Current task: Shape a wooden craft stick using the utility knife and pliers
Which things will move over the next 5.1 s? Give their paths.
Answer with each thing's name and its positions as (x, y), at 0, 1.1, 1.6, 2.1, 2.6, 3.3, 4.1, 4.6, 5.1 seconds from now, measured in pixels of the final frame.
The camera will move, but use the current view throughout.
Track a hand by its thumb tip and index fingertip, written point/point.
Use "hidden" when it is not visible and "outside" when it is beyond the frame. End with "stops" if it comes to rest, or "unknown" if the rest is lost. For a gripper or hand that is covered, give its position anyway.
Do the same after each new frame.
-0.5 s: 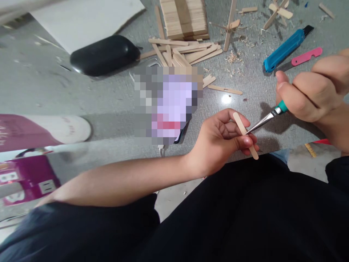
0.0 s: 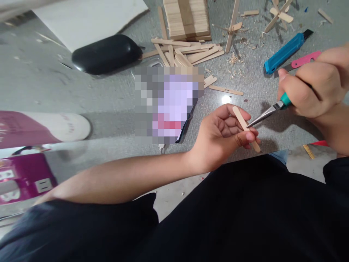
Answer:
wooden craft stick: (246, 129) (241, 117) (233, 112) (232, 108) (229, 119) (234, 115) (239, 115) (252, 123) (245, 128)
green-handled needle-nose pliers: (282, 103) (256, 99) (260, 98) (260, 98) (260, 98) (260, 98) (260, 98) (259, 98) (285, 66)
blue utility knife: (287, 52) (287, 52) (286, 51) (309, 2) (283, 48) (274, 79) (280, 59) stops
left hand: (267, 140)/(244, 123) (248, 113)/(245, 116) (242, 112)/(235, 108) (240, 106)/(229, 108) (246, 119)/(232, 117) (250, 121)/(258, 130) (252, 115)/(257, 122) (256, 125)/(255, 129) (243, 125)/(240, 129)
right hand: (285, 72)/(285, 78) (245, 112)/(255, 96) (269, 57)/(275, 47) (289, 40)/(292, 34) (271, 80)/(280, 60) (261, 93)/(265, 89) (270, 73)/(278, 60) (254, 109)/(256, 98) (286, 71)/(270, 75)

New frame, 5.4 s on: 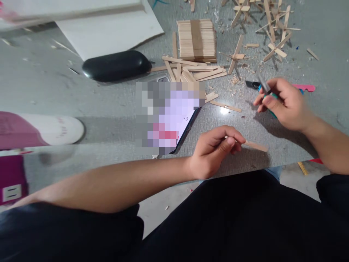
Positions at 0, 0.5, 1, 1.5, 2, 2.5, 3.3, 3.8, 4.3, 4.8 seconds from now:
wooden craft stick: (247, 143) (243, 142) (244, 143) (243, 140) (247, 134) (232, 124) (235, 121) (237, 123) (236, 125) (237, 121)
green-handled needle-nose pliers: (271, 95) (276, 117) (268, 121) (267, 139) (268, 136) (284, 100) (272, 117) (266, 126) (265, 127) (265, 117)
left hand: (239, 139)/(243, 145) (237, 132)/(234, 131) (239, 134)/(234, 130) (244, 143)/(234, 123) (253, 148)/(244, 145) (237, 130)/(233, 148) (238, 126)/(237, 132) (240, 128)/(237, 134) (242, 128)/(238, 135) (245, 125)/(238, 135)
right hand: (257, 104)/(259, 99) (255, 125)/(259, 117) (251, 133)/(248, 130) (244, 153)/(255, 153) (244, 143)/(248, 146) (253, 106)/(258, 106) unknown

